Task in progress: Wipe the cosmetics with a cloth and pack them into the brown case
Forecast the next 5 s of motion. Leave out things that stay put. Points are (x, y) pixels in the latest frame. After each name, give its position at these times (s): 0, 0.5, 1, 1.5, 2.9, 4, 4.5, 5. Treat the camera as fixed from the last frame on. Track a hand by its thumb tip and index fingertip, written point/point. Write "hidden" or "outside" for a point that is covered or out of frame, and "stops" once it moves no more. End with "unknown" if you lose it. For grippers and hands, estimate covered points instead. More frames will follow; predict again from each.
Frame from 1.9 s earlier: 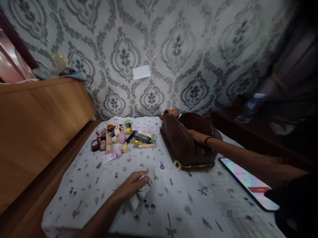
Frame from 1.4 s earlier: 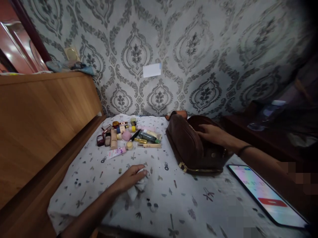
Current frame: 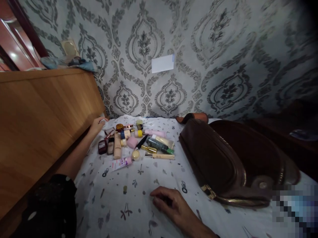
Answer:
white wiping cloth: (103, 121) (143, 124) (140, 134) (155, 183) (144, 186) hidden (143, 141) (153, 192)
green jar with dark lid: (140, 125) (144, 126) (151, 127) (172, 182) (165, 210) (172, 207) outside outside
small jar with yellow lid: (139, 134) (139, 134) (139, 134) (139, 134) (139, 134) (139, 133) (148, 138) (167, 186)
left hand: (107, 121)/(108, 121) (146, 121)/(141, 120) (152, 122)/(149, 124) (164, 175)/(162, 162) (152, 171)/(151, 174) (141, 134)/(139, 129) (148, 145)/(147, 136) (161, 200)/(164, 182)
right hand: (152, 197)/(150, 199) (156, 202)/(150, 198) (164, 183)/(159, 178) (164, 186)/(167, 166) (159, 193)/(157, 176) (165, 192)/(159, 173) (167, 182)/(166, 168) (164, 199)/(165, 185)

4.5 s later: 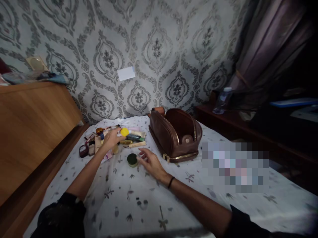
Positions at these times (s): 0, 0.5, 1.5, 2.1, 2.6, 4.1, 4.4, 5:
white wiping cloth: (119, 135) (129, 168) (128, 160) (133, 167) (131, 168) stops
small jar with yellow lid: (124, 133) (139, 163) (136, 166) (137, 165) (136, 165) (139, 166) (138, 167) (139, 164)
left hand: (124, 137)/(122, 131) (134, 171)/(136, 159) (129, 157)/(130, 157) (133, 166)/(138, 158) (129, 171)/(131, 155) (133, 166)/(137, 166) (131, 164)/(135, 162) (132, 168)/(136, 165)
right hand: (137, 158)/(137, 149) (134, 167)/(136, 160) (135, 173)/(137, 168) (136, 172)/(136, 165) (134, 171)/(133, 163) (134, 171)/(134, 164) (133, 172)/(134, 165) (136, 170)/(136, 164)

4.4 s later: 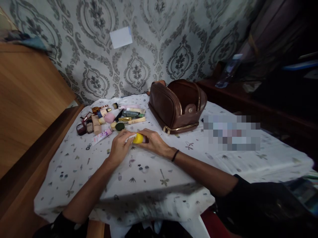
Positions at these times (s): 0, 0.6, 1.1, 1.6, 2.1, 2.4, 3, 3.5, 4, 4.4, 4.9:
right hand: (135, 144)/(135, 138) (138, 142)/(137, 137) (136, 145)/(134, 138) (138, 141)/(137, 134) (139, 141)/(137, 132) (138, 146)/(135, 138) (136, 147)/(134, 136) (137, 139)/(137, 128) (138, 136)/(138, 130) (138, 137)/(136, 132) (138, 137)/(136, 133)

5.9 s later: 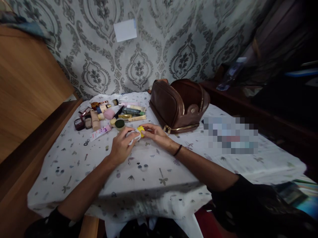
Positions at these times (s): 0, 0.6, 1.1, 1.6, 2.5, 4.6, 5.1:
white wiping cloth: (134, 137) (135, 135) (131, 136) (130, 134) (135, 139) (117, 127) (110, 125)
small jar with yellow lid: (141, 132) (143, 129) (144, 128) (141, 133) (178, 86) (185, 112) (185, 112)
left hand: (135, 137)/(140, 134) (136, 139)/(144, 138) (133, 135)/(136, 134) (133, 134)/(135, 132) (138, 137)/(137, 138) (120, 124)/(122, 125) (111, 121)/(112, 123)
right hand: (140, 132)/(139, 128) (144, 124)/(141, 129) (145, 123)/(141, 130) (142, 129)/(141, 129) (181, 89)/(179, 82) (185, 83)/(184, 86) (118, 130)/(119, 123)

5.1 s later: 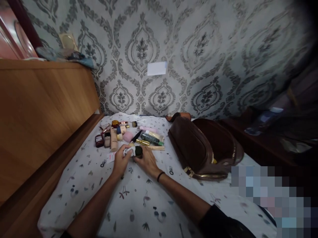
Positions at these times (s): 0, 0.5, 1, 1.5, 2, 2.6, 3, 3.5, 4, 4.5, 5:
white wiping cloth: (130, 152) (132, 155) (142, 163) (146, 165) (140, 160) (141, 162) (147, 167) (140, 162) (136, 166) (138, 163) (138, 163)
green jar with dark lid: (138, 152) (145, 164) (148, 166) (149, 168) (145, 165) (149, 161) (151, 161) (145, 165) (145, 163) (146, 160) (148, 162)
left hand: (131, 150)/(131, 150) (135, 153)/(136, 152) (143, 161)/(144, 162) (147, 163)/(149, 163) (141, 158)/(142, 157) (142, 161)/(143, 161) (147, 167)/(150, 164) (141, 159)/(143, 159) (141, 158)/(140, 162) (140, 158)/(140, 158) (141, 158)/(142, 157)
right hand: (134, 157)/(137, 149) (142, 169)/(142, 160) (142, 170)/(143, 162) (141, 169)/(144, 165) (141, 171)/(143, 162) (145, 166)/(149, 158) (148, 166)/(149, 157) (145, 171)/(143, 162) (144, 171)/(146, 159) (147, 164)/(146, 151) (144, 167)/(145, 157)

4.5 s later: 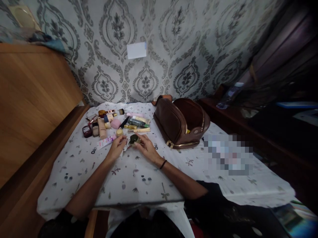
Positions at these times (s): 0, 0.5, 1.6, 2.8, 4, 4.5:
white wiping cloth: (126, 144) (127, 144) (130, 142) (125, 152) (123, 145) (131, 142)
left hand: (128, 139)/(128, 140) (129, 139)/(129, 139) (127, 142)/(133, 142) (133, 144)/(133, 143) (128, 138)/(129, 136) (128, 142)/(134, 139)

